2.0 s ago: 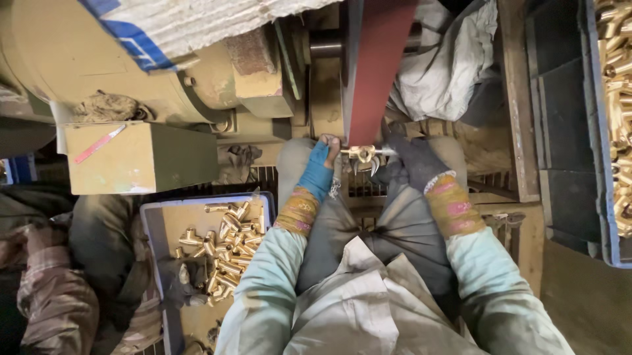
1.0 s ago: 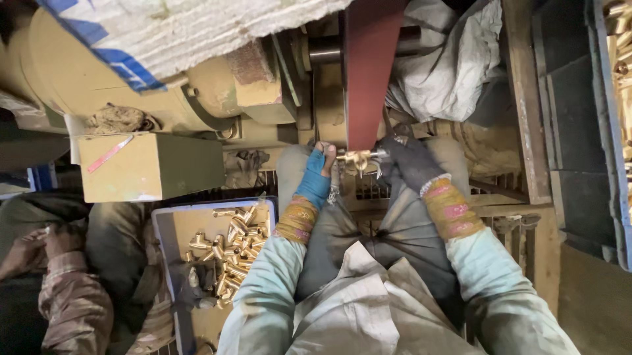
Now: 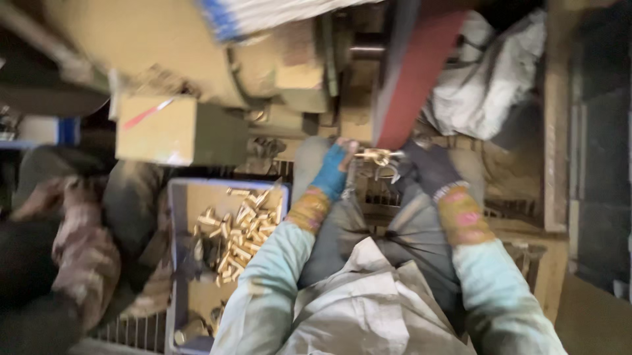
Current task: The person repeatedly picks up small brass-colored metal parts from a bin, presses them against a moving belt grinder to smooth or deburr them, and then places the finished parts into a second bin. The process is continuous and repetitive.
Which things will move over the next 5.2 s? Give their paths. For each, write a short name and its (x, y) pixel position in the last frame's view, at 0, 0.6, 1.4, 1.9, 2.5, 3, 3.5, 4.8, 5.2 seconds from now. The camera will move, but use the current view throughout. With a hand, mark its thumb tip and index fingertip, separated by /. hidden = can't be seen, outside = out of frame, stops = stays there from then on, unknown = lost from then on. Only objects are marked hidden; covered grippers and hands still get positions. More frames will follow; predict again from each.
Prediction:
brass tee fitting: (376, 156) (241, 186) hidden hidden hidden hidden hidden hidden hidden
brass tee fitting: hidden hidden hidden outside (467, 235) (403, 207) (389, 192) (389, 164) (391, 164)
steel holding rod: (396, 155) (435, 219) outside outside (503, 242) (428, 216) (422, 199) (414, 162) (417, 162)
small gray rag: (351, 172) (222, 191) (264, 177) (345, 172) (454, 217) (372, 202) (361, 197) (364, 181) (366, 180)
left hand: (354, 146)/(356, 145) (231, 191)/(226, 187) (274, 177)/(271, 173) (355, 175)/(352, 169) (466, 232)/(463, 220) (384, 195)/(383, 197) (373, 180)/(376, 174) (367, 150)/(365, 153) (368, 150)/(368, 152)
right hand: (402, 146)/(399, 160) (418, 229)/(419, 212) outside outside (481, 240)/(483, 225) (419, 224)/(423, 201) (430, 206)/(430, 188) (425, 162)/(420, 169) (429, 151)/(423, 168)

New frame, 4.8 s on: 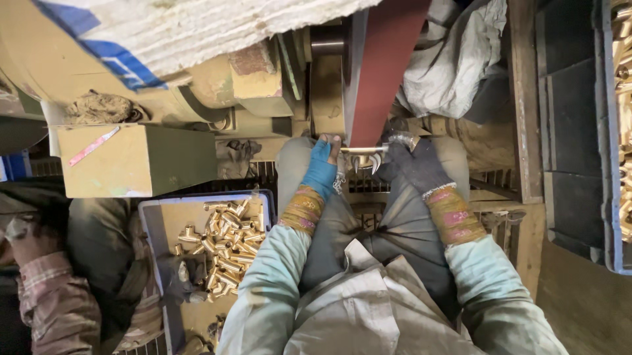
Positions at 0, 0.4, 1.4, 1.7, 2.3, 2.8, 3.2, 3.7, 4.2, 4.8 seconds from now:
brass tee fitting: (361, 152) (363, 152) (355, 155) (355, 151) (349, 152) (355, 160) (245, 181) hidden hidden hidden
brass tee fitting: hidden hidden hidden hidden hidden hidden hidden hidden outside (567, 166)
steel holding rod: (383, 149) (387, 148) (376, 151) (378, 149) (373, 148) (378, 162) (422, 192) (513, 183) outside (608, 169)
small gray rag: (340, 172) (342, 171) (333, 171) (331, 171) (329, 172) (332, 161) (217, 190) (219, 221) (274, 169) (408, 188)
left hand: (339, 140)/(338, 144) (341, 140)/(340, 142) (331, 144)/(330, 148) (329, 144)/(330, 144) (328, 145)/(326, 149) (340, 150)/(339, 143) (236, 189)/(226, 183) (229, 214)/(218, 217) (288, 170)/(281, 165) (419, 198)/(415, 183)
right hand: (394, 147)/(390, 155) (397, 136)/(393, 153) (383, 139)/(377, 140) (386, 137)/(380, 144) (375, 143)/(372, 139) (369, 168)/(371, 164) (403, 202)/(403, 184) (490, 185)/(500, 173) (627, 64)/outside (582, 178)/(599, 164)

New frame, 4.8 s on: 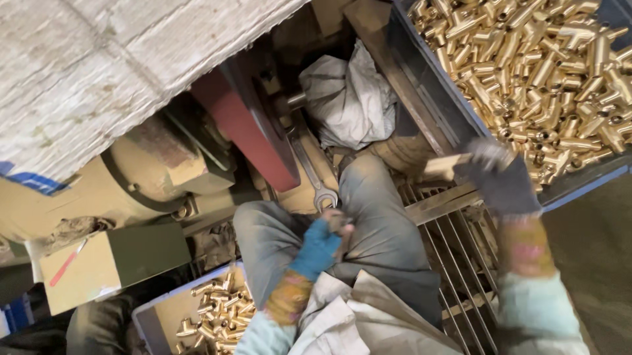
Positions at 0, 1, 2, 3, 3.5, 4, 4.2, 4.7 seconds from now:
brass tee fitting: (443, 166) (315, 244) (305, 209) (309, 206) (304, 205) (302, 207) (302, 209) (298, 204)
steel holding rod: (471, 158) (338, 245) (325, 202) (321, 197) (317, 198) (316, 197) (314, 199) (317, 193)
small gray rag: (339, 226) (294, 261) (294, 232) (300, 226) (294, 228) (291, 230) stops
left hand: (351, 231)/(344, 220) (297, 237)/(297, 237) (287, 209)/(289, 208) (288, 203)/(288, 200) (284, 204)/(286, 204) stops
right hand: (459, 171)/(464, 157) (337, 253)/(331, 221) (326, 207)/(319, 198) (325, 189)/(326, 196) (319, 190)/(318, 199) (315, 197)/(315, 199) (315, 190)/(315, 197) (314, 196)/(313, 191)

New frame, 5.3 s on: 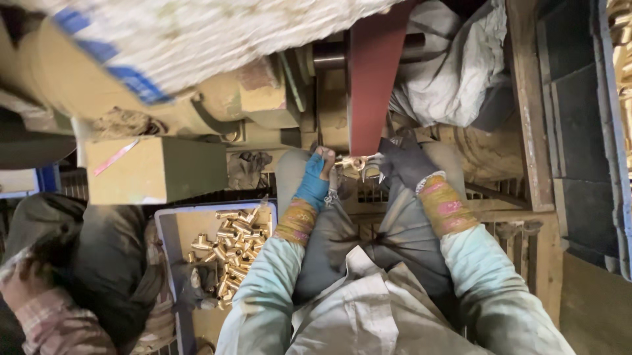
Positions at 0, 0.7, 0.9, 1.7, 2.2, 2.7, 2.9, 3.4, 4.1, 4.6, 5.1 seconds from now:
brass tee fitting: hidden hidden hidden outside (453, 252) (406, 208) (395, 211) (377, 177) (374, 156) stops
steel holding rod: (376, 158) (531, 194) (631, 161) (541, 218) (492, 249) (445, 224) (420, 223) (411, 181) (400, 152) stops
small gray rag: (333, 182) (235, 203) (246, 200) (307, 185) (447, 233) (372, 210) (363, 214) (350, 194) (354, 175) (353, 177) (347, 175)
left hand: (333, 152)/(333, 156) (248, 209)/(250, 199) (244, 229)/(243, 218) (324, 190)/(318, 181) (458, 261)/(455, 232) (389, 198)/(388, 194) (375, 198)/(374, 196) (352, 167)/(352, 168) (352, 149)/(350, 142) (350, 152)/(350, 146) (346, 146)/(347, 151)
right hand: (380, 143)/(384, 148) (502, 197)/(509, 176) (595, 151)/(605, 143) outside (474, 259)/(473, 242) (434, 243)/(440, 218) (405, 235)/(412, 206) (415, 186)/(409, 170) (408, 155)/(402, 154) (411, 144)/(406, 160) (401, 158)/(396, 152)

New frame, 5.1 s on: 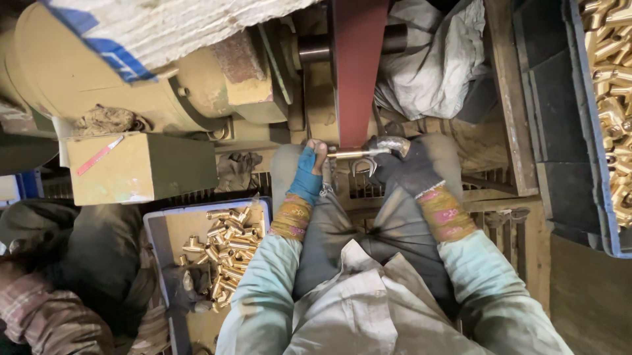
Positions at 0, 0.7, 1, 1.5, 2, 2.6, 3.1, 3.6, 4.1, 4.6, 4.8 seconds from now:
brass tee fitting: (348, 155) (350, 155) (342, 157) (346, 158) (344, 171) (337, 148) (342, 200) (354, 208) (356, 156) stops
steel holding rod: (377, 152) (372, 152) (372, 151) (365, 153) (357, 195) (339, 162) (352, 235) (363, 248) (387, 156) (378, 153) (382, 152)
small gray rag: (327, 175) (329, 175) (322, 179) (323, 180) (334, 181) (329, 144) (328, 201) (336, 208) (333, 180) (337, 177) (337, 174)
left hand: (325, 146)/(326, 150) (323, 148)/(325, 149) (321, 151)/(322, 155) (322, 150)/(322, 154) (336, 154)/(339, 154) (331, 130)/(336, 134) (327, 173)/(332, 167) (341, 182)/(346, 176) (333, 150)/(333, 153) (332, 147)/(334, 150) (333, 142)/(333, 143)
right hand: (376, 156)/(372, 150) (376, 141)/(370, 149) (373, 155)/(371, 151) (371, 142)/(376, 141) (356, 208)/(355, 208) (333, 169)/(332, 171) (344, 261)/(349, 221) (361, 274)/(366, 235) (391, 161)/(386, 152) (387, 148)/(382, 154) (389, 144)/(384, 153)

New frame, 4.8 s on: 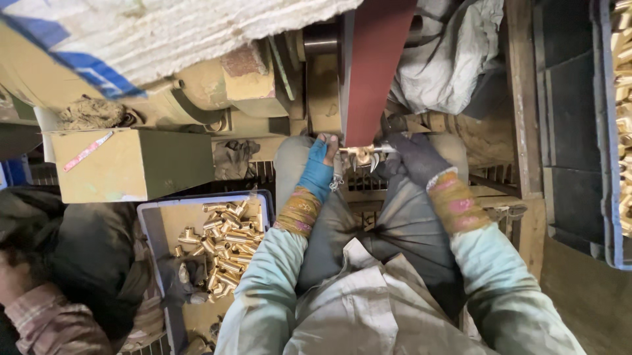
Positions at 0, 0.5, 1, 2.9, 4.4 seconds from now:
brass tee fitting: (360, 152) (352, 153) (351, 172) hidden hidden
brass tee fitting: hidden hidden hidden (417, 192) (361, 143)
steel holding rod: (385, 149) (383, 149) (375, 178) (450, 201) (392, 139)
small gray rag: (338, 170) (329, 172) (325, 180) (373, 206) (337, 167)
left hand: (335, 137)/(335, 138) (328, 141)/(330, 145) (334, 161)/(331, 157) (376, 182)/(381, 184) (333, 143)/(341, 133)
right hand: (392, 141)/(387, 149) (379, 153)/(374, 150) (364, 187)/(363, 181) (459, 188)/(461, 180) (393, 144)/(388, 138)

